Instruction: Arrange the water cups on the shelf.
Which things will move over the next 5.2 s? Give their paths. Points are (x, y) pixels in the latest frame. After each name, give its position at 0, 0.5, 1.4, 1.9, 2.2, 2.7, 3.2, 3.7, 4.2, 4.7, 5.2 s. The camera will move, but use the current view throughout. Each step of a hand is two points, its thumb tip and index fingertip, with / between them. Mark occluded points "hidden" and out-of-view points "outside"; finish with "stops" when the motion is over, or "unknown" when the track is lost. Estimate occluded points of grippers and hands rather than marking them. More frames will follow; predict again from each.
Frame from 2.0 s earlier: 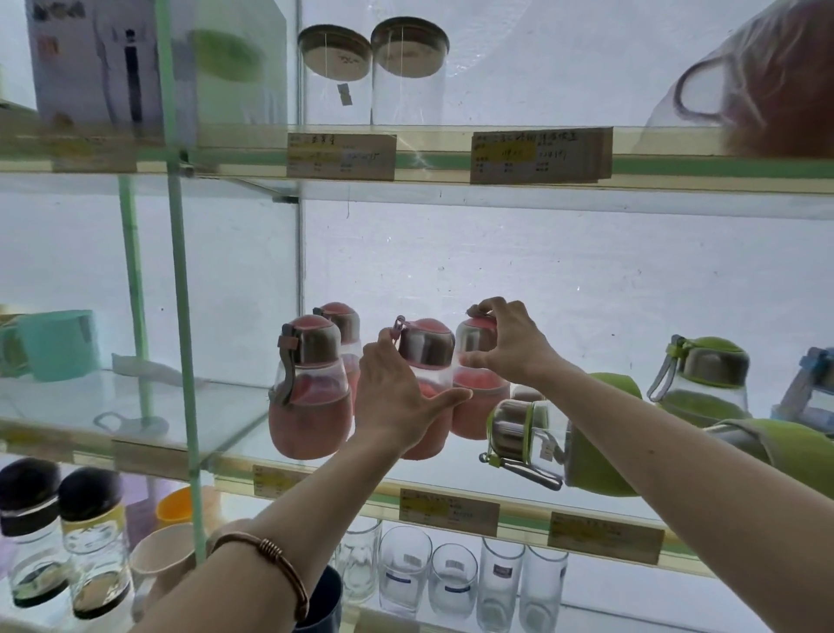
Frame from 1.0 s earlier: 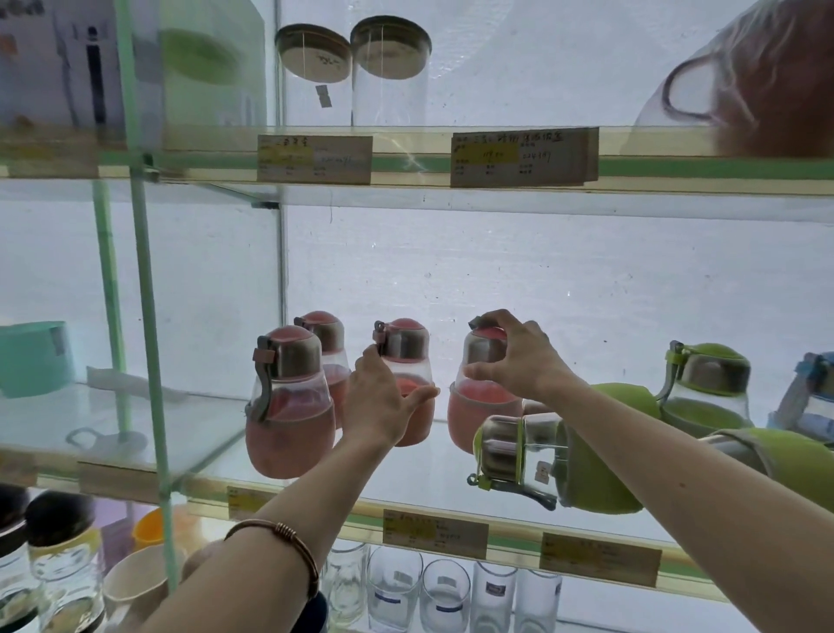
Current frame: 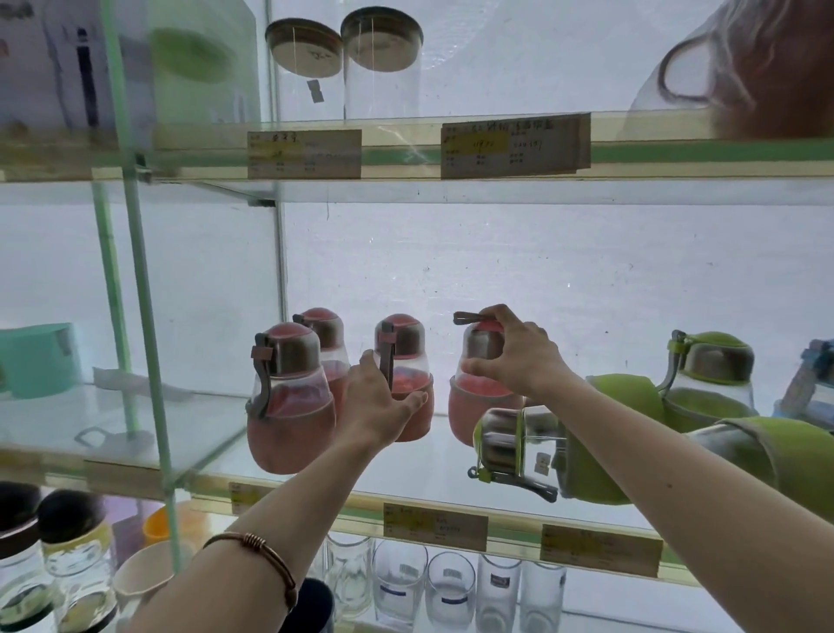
pink-sleeved glass bottle: (404, 377) (397, 347) stops
pink-sleeved glass bottle: (485, 382) (476, 332) (408, 404) (399, 403) (392, 404) (394, 405) (385, 403) (379, 402) stops
left hand: (426, 392)/(386, 354) (444, 383)/(380, 301) (423, 448)/(385, 375) (406, 442)/(378, 366) (374, 375)/(363, 333) (407, 376)/(383, 337) (386, 390)/(364, 328) (370, 407)/(367, 375) (652, 495)/(609, 440) (654, 483)/(608, 427) (510, 448)/(523, 363)
right hand: (463, 362)/(477, 315) (447, 304)/(489, 249) (379, 366)/(408, 333) (392, 345)/(402, 321) (421, 381)/(388, 371) (374, 416)/(412, 377) (359, 406)/(405, 374) (370, 507)/(455, 401) (681, 608)/(677, 436) (735, 537)/(684, 396) (592, 464)/(572, 366)

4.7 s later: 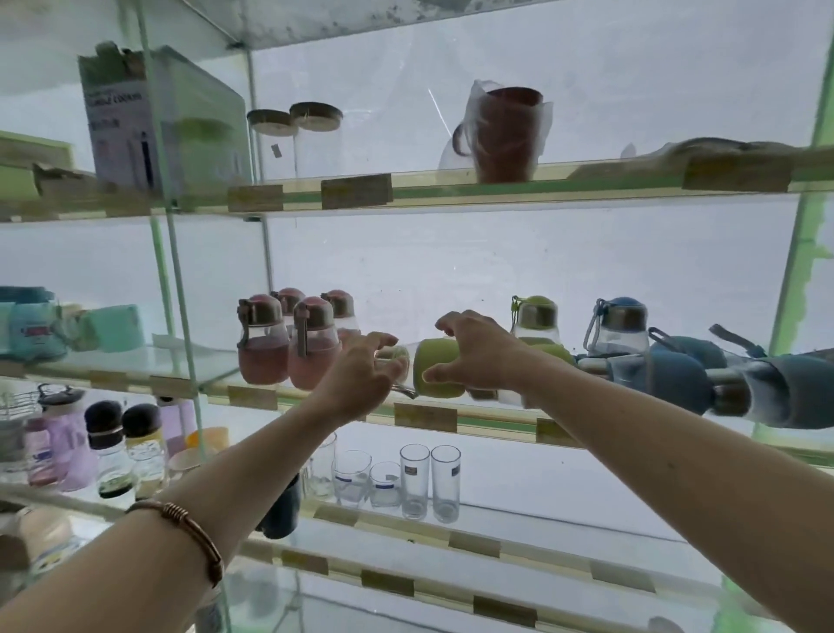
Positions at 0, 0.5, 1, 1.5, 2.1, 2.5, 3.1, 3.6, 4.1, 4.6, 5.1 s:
green-sleeved glass bottle: (427, 367) (427, 367) (422, 369) (422, 362) (397, 326) (384, 324) (387, 331) (382, 331) (388, 324) stops
left hand: (402, 356)/(399, 336) (382, 363)/(399, 316) (386, 388)/(401, 351) (389, 378)/(403, 346) (384, 283)/(396, 304) (398, 298)/(375, 282) (396, 325)/(382, 285) (395, 328)/(381, 288) (420, 331)/(430, 302) (428, 362)/(444, 324) (425, 354)/(441, 324)
right hand: (423, 373)/(434, 319) (413, 364)/(423, 316) (398, 389)/(410, 351) (402, 377)/(412, 346) (386, 327)/(403, 313) (385, 329)/(388, 316) (395, 339)/(407, 321) (396, 343)/(412, 319) (431, 353)/(440, 316) (463, 357)/(475, 324) (459, 370)/(465, 333)

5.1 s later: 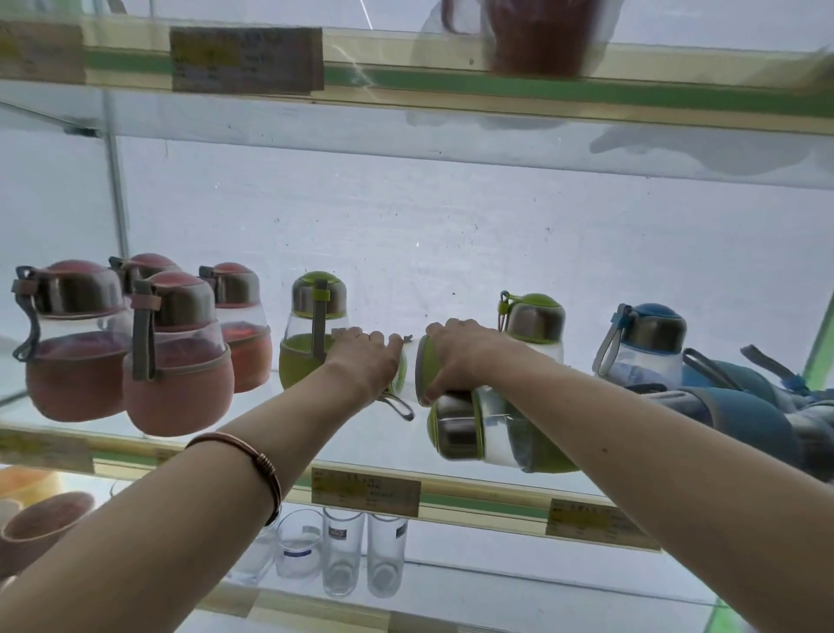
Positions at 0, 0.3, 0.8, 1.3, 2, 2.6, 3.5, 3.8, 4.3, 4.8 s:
green-sleeved glass bottle: (420, 367) (420, 367) (425, 326) (364, 306) (287, 371) (296, 363) (289, 364) stops
green-sleeved glass bottle: (508, 428) (508, 428) (508, 428) (508, 428) (508, 428) (508, 428) (508, 428) (517, 422) (512, 416) (463, 388)
left hand: (368, 370)/(394, 324) (367, 383)/(402, 324) (372, 335)/(372, 264) (386, 265)/(354, 240) (327, 361)/(280, 309) (312, 356)/(256, 288) (461, 441)/(460, 346) (464, 457)/(458, 361) (476, 452)/(470, 388) (459, 362)/(439, 308)
right hand: (420, 399)/(429, 341) (416, 400)/(426, 344) (412, 359)/(442, 302) (349, 326)/(375, 298) (274, 397)/(289, 364) (313, 397)/(356, 344) (476, 430)/(501, 338) (481, 443)/(494, 366) (503, 462)/(498, 370) (442, 410)/(454, 373)

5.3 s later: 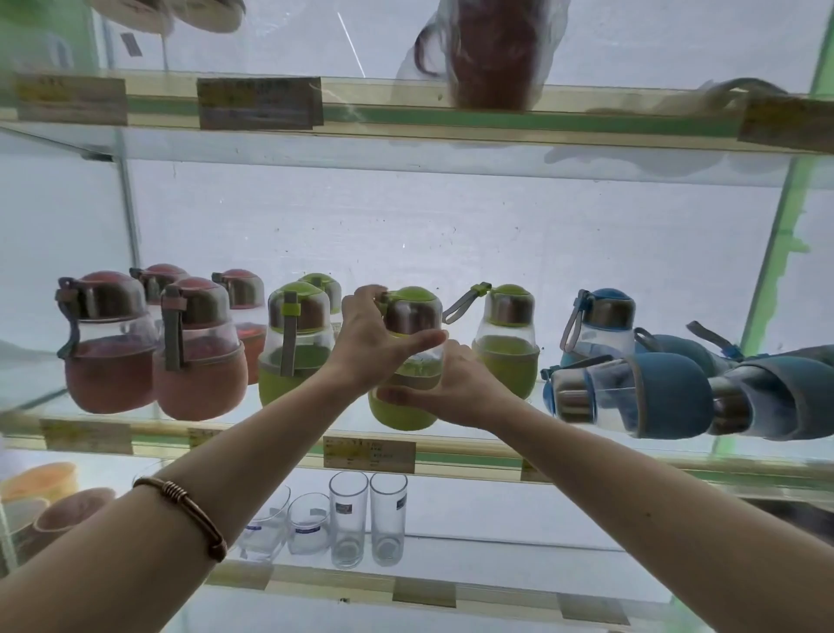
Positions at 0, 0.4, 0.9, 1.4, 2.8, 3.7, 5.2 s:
green-sleeved glass bottle: (408, 359) (408, 353) (409, 347) (406, 339) (420, 312) stops
green-sleeved glass bottle: (506, 343) (506, 343) (506, 343) (506, 343) (506, 344) (509, 342) (415, 367)
left hand: (445, 331)/(388, 285) (392, 295)/(404, 293) (415, 336)/(401, 308) (422, 339)/(384, 312) (503, 295)/(487, 260) (536, 302)/(500, 285) (420, 317)/(427, 281)
right hand: (370, 392)/(415, 351) (409, 394)/(410, 366) (377, 376)/(410, 366) (399, 362)/(422, 364) (493, 337)/(521, 307) (480, 339)/(521, 324) (410, 392)/(423, 370)

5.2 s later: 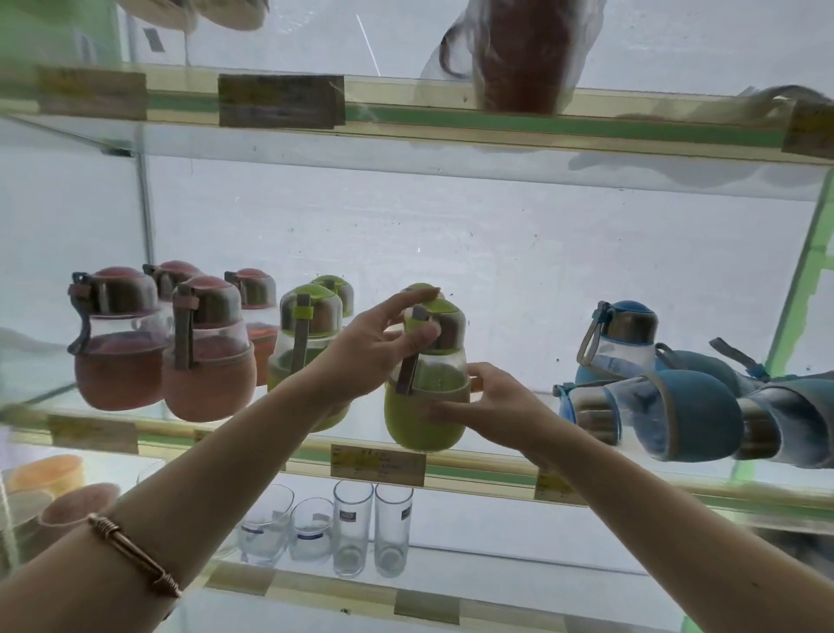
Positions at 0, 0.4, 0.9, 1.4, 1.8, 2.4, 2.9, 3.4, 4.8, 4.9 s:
blue-sleeved glass bottle: (654, 416) (654, 416) (654, 416) (654, 416) (665, 420) (635, 413) (626, 390) (578, 379) (533, 364) (523, 361)
left hand: (436, 325)/(444, 287) (435, 338)/(426, 288) (439, 341)/(427, 289) (588, 400)/(583, 343) (658, 446)/(622, 370) (636, 452)/(597, 400) (626, 400)/(582, 333) (617, 352)/(559, 300) (536, 333)/(517, 293) (527, 335)/(503, 292)
right hand: (422, 402)/(436, 379) (400, 415)/(415, 392) (415, 415)/(422, 383) (626, 474)/(632, 371) (715, 483)/(702, 376) (696, 458)/(687, 373) (655, 448)/(653, 373) (585, 438)/(586, 392) (523, 407)/(529, 366) (513, 402)/(518, 365)

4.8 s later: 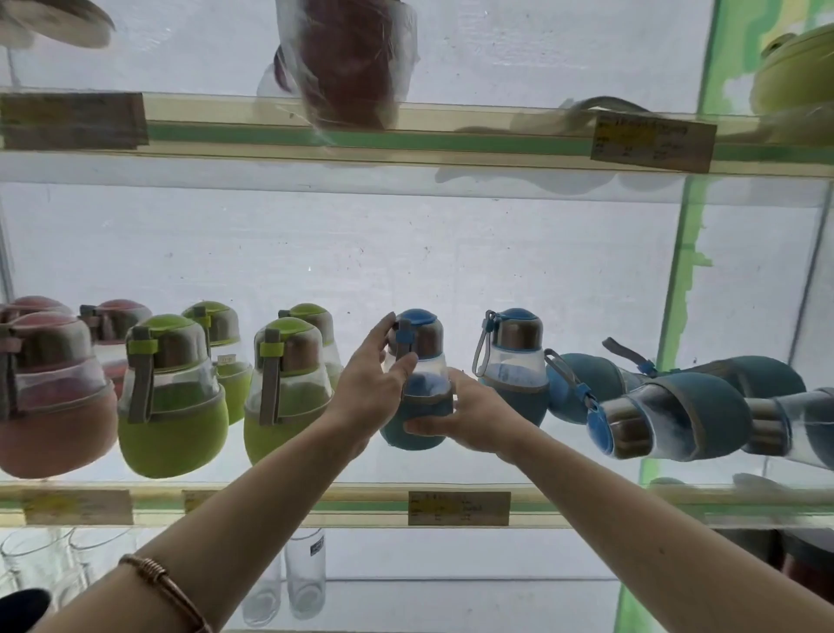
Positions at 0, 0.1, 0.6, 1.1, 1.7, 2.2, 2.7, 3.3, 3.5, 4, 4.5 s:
blue-sleeved glass bottle: (513, 369) (513, 369) (513, 369) (513, 369) (513, 369) (513, 371) (516, 345) (473, 368) (447, 384) (420, 403) (402, 401)
left hand: (413, 348)/(397, 308) (406, 351)/(385, 309) (409, 353)/(391, 319) (434, 359)/(408, 307) (525, 335)/(511, 292) (545, 335)/(521, 310) (538, 290)/(509, 274) (500, 310)/(449, 278) (465, 317)/(428, 287) (439, 350)/(397, 313) (385, 332)/(390, 328)
right hand: (408, 426)/(421, 382) (401, 421)/(412, 381) (403, 406)/(416, 376) (442, 400)/(467, 361) (522, 376)/(555, 336) (501, 377)/(536, 353) (492, 381)/(532, 325) (446, 410)/(486, 346) (419, 423)/(451, 370) (386, 447)/(436, 394) (402, 453)/(405, 413)

